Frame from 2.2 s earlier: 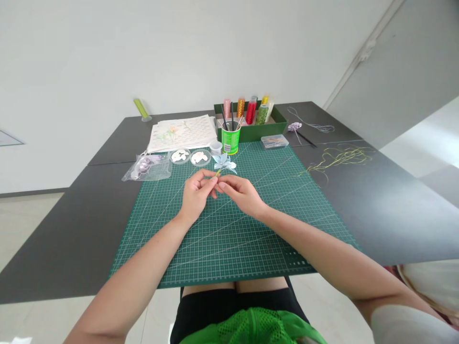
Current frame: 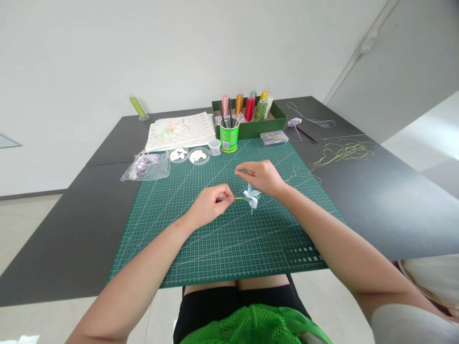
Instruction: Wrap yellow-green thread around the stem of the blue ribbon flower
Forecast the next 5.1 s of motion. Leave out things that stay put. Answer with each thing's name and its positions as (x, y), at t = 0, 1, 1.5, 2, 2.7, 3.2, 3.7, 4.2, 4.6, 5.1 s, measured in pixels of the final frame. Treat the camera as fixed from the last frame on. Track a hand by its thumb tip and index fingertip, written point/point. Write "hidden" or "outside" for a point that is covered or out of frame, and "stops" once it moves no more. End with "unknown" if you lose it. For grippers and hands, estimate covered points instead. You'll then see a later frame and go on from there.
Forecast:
blue ribbon flower: (250, 197) (217, 157) (225, 167) (246, 193) (248, 187) (224, 160) (218, 157) (238, 182) (249, 194) (254, 201)
left hand: (234, 199)/(229, 205) (206, 170)/(207, 176) (213, 176)/(212, 182) (231, 195)/(229, 201) (234, 193)/(230, 197) (213, 174)/(213, 176) (208, 171)/(209, 175) (223, 186)/(222, 192) (233, 197)/(230, 202) (237, 204)/(234, 208)
right hand: (237, 173)/(236, 174) (230, 185)/(227, 188) (233, 181)/(229, 184) (237, 171)/(234, 175) (233, 177)/(233, 183) (229, 185)/(227, 191) (230, 190)/(230, 197) (235, 178)/(234, 182) (243, 163)/(236, 167) (237, 166)/(232, 168)

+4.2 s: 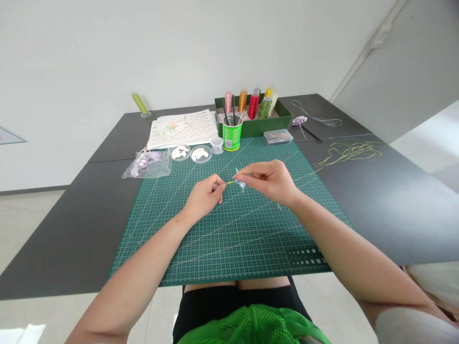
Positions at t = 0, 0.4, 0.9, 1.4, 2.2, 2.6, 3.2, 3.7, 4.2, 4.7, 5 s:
blue ribbon flower: (240, 182) (251, 194) (256, 201) (249, 185) (222, 158) (217, 157) (224, 161) (229, 164) (235, 159) (239, 158) (244, 153)
left hand: (225, 186)/(224, 191) (235, 196)/(232, 202) (239, 204)/(236, 208) (237, 194)/(233, 196) (217, 172)/(215, 174) (213, 170)/(213, 172) (220, 175)/(220, 176) (227, 177)/(227, 182) (230, 183)/(235, 181) (233, 182)/(234, 184) (232, 182)/(240, 185)
right hand: (237, 177)/(236, 181) (246, 162)/(239, 166) (239, 165)/(235, 167) (236, 174)/(235, 177) (235, 184)/(233, 188) (241, 165)/(237, 171) (233, 172)/(223, 168) (221, 176)/(224, 179) (231, 168)/(230, 174) (233, 167)/(232, 171) (237, 164)/(235, 166)

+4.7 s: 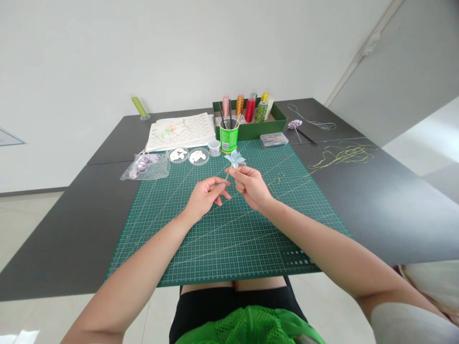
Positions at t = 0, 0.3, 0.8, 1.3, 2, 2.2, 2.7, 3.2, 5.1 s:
blue ribbon flower: (235, 161) (239, 156) (234, 160) (226, 166) (222, 167) (227, 171) (244, 195) (248, 196) hidden
left hand: (229, 184)/(230, 186) (228, 184)/(236, 187) (228, 184)/(234, 182) (225, 181)/(225, 185) (211, 177)/(213, 182) (215, 180)/(215, 186) (228, 195)/(227, 201) (231, 197)/(229, 203) unknown
right hand: (229, 170)/(228, 173) (233, 166)/(231, 169) (229, 170)/(228, 174) (223, 175)/(223, 181) (225, 186)/(224, 191) (226, 183)/(226, 188) (239, 168)/(230, 169) (234, 171)/(228, 171) (227, 175)/(220, 167)

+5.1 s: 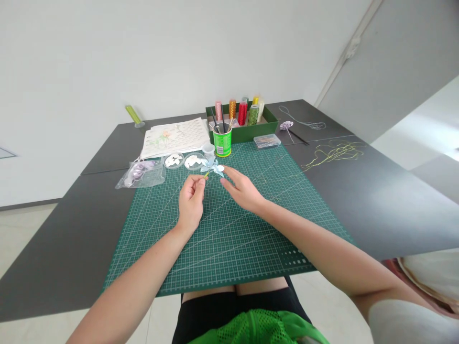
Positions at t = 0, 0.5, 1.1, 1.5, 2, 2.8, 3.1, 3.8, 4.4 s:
blue ribbon flower: hidden (221, 171) (217, 168) (223, 165) (229, 161) (230, 160) (241, 151) (247, 146) (246, 147)
thin silver-white stick: hidden hidden hidden hidden hidden hidden hidden (217, 126) (192, 146)
right hand: (222, 178)/(215, 171) (208, 182)/(210, 184) (212, 181)/(212, 181) (218, 175)/(218, 178) (224, 171)/(223, 174) (225, 170)/(225, 172) (235, 162)/(234, 164) (241, 156)/(239, 159) (239, 158)/(238, 160)

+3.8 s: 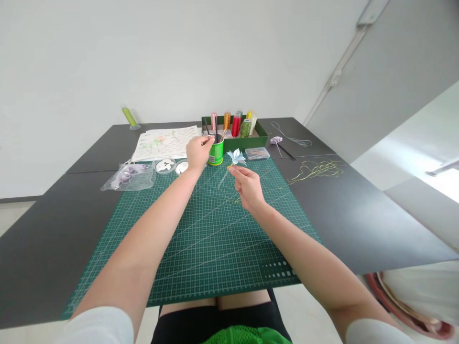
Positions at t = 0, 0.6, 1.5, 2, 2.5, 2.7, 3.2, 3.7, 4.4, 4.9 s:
blue ribbon flower: (236, 158) (234, 159) (211, 174) stops
yellow-green thread: (317, 171) (316, 172) (305, 173) stops
thin silver-white stick: (210, 137) (182, 155) (205, 185) (201, 201) (196, 219) (195, 220) (194, 219) (195, 216) (196, 218) (198, 220)
left hand: (213, 138)/(215, 141) (167, 124)/(181, 136) (206, 186)/(214, 185) (208, 191)/(209, 203) (207, 187)/(206, 202) (208, 187)/(208, 198) (210, 190)/(210, 201) (209, 189)/(207, 201) (210, 190)/(211, 203) (213, 192)/(214, 205)
right hand: (229, 168)/(227, 170) (228, 169)/(227, 170) (209, 184)/(209, 189) (207, 187)/(207, 190) (206, 188)/(207, 193) (206, 188)/(209, 192) (206, 187)/(208, 191) (207, 187)/(210, 193) (208, 185)/(211, 189) (208, 184)/(208, 186)

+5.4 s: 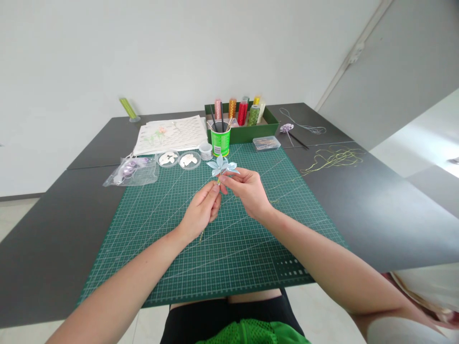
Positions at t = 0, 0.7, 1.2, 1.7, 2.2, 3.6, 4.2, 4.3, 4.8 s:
blue ribbon flower: (222, 167) (222, 166) (212, 161) (237, 199) (244, 209) (218, 176) (236, 205) (239, 208) (242, 213)
thin silver-white stick: (209, 215) (207, 215) (193, 208) (221, 205) (225, 213) (207, 187) (220, 209) (221, 211) (224, 215)
left hand: (222, 184)/(222, 196) (221, 183)/(220, 196) (210, 178)/(210, 191) (223, 205)/(220, 221) (228, 214)/(224, 230) (211, 186)/(210, 199) (224, 210)/(219, 225) (224, 213)/(220, 228) (225, 218)/(223, 235)
right hand: (219, 176)/(221, 183) (219, 176)/(218, 177) (223, 187)/(221, 195) (228, 180)/(229, 182) (222, 186)/(223, 188) (221, 190)/(218, 194) stops

